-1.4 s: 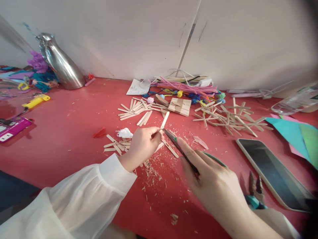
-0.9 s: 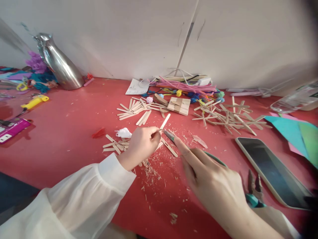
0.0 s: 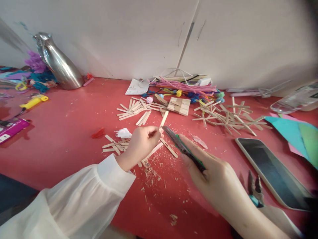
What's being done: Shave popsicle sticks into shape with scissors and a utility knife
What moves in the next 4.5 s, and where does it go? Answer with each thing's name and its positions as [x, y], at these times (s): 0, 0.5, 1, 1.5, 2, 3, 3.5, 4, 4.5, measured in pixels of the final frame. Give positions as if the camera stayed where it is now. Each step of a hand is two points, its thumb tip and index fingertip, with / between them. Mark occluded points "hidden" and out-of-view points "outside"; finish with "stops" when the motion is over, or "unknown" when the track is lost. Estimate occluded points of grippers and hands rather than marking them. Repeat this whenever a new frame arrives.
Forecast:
left hand: [163, 131]/[162, 139] [160, 131]/[158, 142] [161, 128]/[163, 136] [163, 131]/[160, 140] [160, 133]/[154, 143] [161, 131]/[160, 140] [162, 132]/[152, 143] [165, 129]/[164, 136] [163, 128]/[160, 130]

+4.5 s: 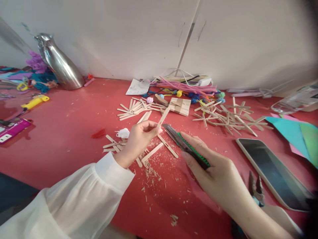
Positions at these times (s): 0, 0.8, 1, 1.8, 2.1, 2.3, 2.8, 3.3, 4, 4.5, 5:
green and black utility knife: [189, 147] [188, 150] [188, 151] [187, 149] [187, 149] [187, 150] [188, 151] [185, 154] [188, 151] stops
left hand: [163, 128]/[160, 130] [164, 132]/[162, 136] [163, 132]/[161, 134] [162, 131]/[159, 134] [163, 131]/[159, 134] [162, 131]/[160, 135] [162, 132]/[160, 137] [161, 135]/[157, 142] [161, 134]/[161, 139] stops
right hand: [188, 153]/[182, 135] [189, 156]/[181, 136] [189, 156]/[180, 136] [183, 152]/[176, 138] [184, 157]/[180, 139] [184, 157]/[179, 138] [183, 156]/[179, 137] [188, 157]/[179, 138] [186, 157]/[180, 139] [183, 156]/[177, 138] [182, 156]/[178, 138]

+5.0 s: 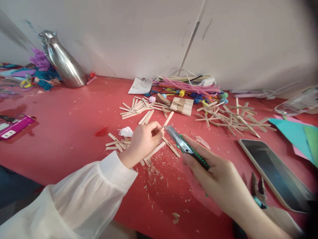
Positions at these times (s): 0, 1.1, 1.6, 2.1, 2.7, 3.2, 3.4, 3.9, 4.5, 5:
green and black utility knife: [190, 149] [191, 144] [209, 125] [219, 122] [221, 121] [219, 119] [218, 120] [222, 119] [196, 130] [188, 137]
wooden popsicle stick: [167, 121] [169, 119] [154, 112] [158, 108] [161, 109] [160, 108] [158, 108] [158, 113] [158, 110] [161, 109]
left hand: [163, 132]/[162, 136] [162, 130]/[164, 129] [150, 121]/[151, 125] [155, 118]/[154, 122] [157, 117]/[158, 119] [157, 118]/[154, 120] [157, 116]/[153, 120] [154, 114]/[152, 120] [159, 119]/[155, 120] [161, 120]/[156, 121]
right hand: [185, 156]/[180, 138] [189, 149]/[181, 132] [207, 132]/[203, 117] [217, 129]/[219, 110] [217, 126]/[222, 108] [214, 124]/[218, 107] [216, 125]/[218, 107] [219, 123]/[219, 106] [197, 136]/[188, 118] [190, 141]/[177, 124]

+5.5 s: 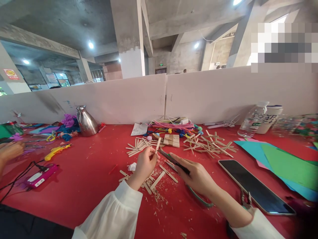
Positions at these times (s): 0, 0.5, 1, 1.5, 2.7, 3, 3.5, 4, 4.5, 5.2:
green and black utility knife: [176, 163] [176, 163] [177, 162] [172, 159] [176, 162] [175, 164] [174, 168] [176, 169] [171, 168] [178, 166]
wooden popsicle stick: [158, 146] [158, 147] [159, 148] [157, 147] [159, 146] [160, 146] [163, 149] [163, 151] [164, 153] [162, 149]
left hand: [158, 154]/[156, 155] [158, 154]/[156, 156] [159, 156]/[158, 157] [158, 154]/[157, 157] [161, 152]/[160, 157] [161, 153]/[161, 158] [161, 156]/[160, 162] [161, 157]/[160, 164] [160, 159]/[161, 164] [161, 157]/[161, 161]
right hand: [178, 166]/[169, 154] [178, 167]/[169, 155] [178, 166]/[171, 155] [174, 165]/[162, 154] [177, 167]/[169, 155] [177, 168]/[169, 157] [177, 171]/[170, 159] [178, 171]/[172, 160] [183, 180]/[168, 163] [178, 170]/[172, 159]

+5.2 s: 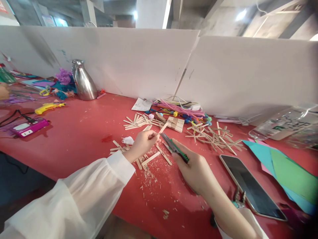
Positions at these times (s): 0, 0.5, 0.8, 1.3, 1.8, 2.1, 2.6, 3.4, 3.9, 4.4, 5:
green and black utility knife: [177, 149] [177, 149] [173, 151] [175, 150] [176, 152] [178, 147] [193, 137] [192, 139] [194, 141] [193, 137] [175, 146]
wooden popsicle stick: [163, 129] [164, 129] [163, 130] [164, 130] [165, 133] [158, 129] [172, 131] [177, 148] [176, 146] [176, 144] [161, 123]
left hand: [159, 136]/[159, 141] [159, 136]/[158, 141] [160, 136]/[156, 144] [161, 137]/[156, 143] [160, 138]/[154, 144] [156, 133]/[153, 141] [171, 132]/[166, 139] [174, 150]/[171, 160] [169, 138]/[168, 143] [176, 146]/[173, 156] [161, 130]/[157, 137]
right hand: [176, 154]/[171, 141] [175, 151]/[168, 142] [174, 154]/[170, 143] [178, 154]/[172, 141] [178, 156]/[172, 142] [176, 149]/[170, 139] [187, 138]/[185, 145] [185, 137]/[188, 149] [185, 138]/[187, 149] [186, 136]/[188, 148] [176, 151]/[169, 135]

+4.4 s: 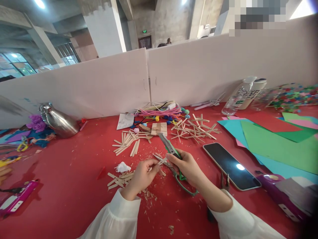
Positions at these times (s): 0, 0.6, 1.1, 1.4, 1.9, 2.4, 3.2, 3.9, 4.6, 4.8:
green and black utility knife: [173, 151] [161, 164] [162, 165] [163, 165] [163, 165] [162, 165] [168, 158] [164, 164] stops
wooden popsicle stick: [162, 162] [144, 145] [145, 144] [145, 145] [145, 145] [147, 146] [142, 144] [146, 145] stops
left hand: [162, 164]/[163, 173] [146, 152]/[145, 160] [147, 153]/[148, 160] [146, 153]/[146, 162] [147, 154]/[148, 160] [148, 154]/[149, 161] [143, 152]/[146, 153] [149, 153]/[150, 159] stops
right hand: [166, 153]/[172, 161] [163, 169]/[154, 154] [164, 168]/[155, 154] [163, 169]/[154, 154] [164, 169]/[155, 154] [163, 169]/[155, 155] [167, 163]/[161, 150] [166, 168]/[157, 154] stops

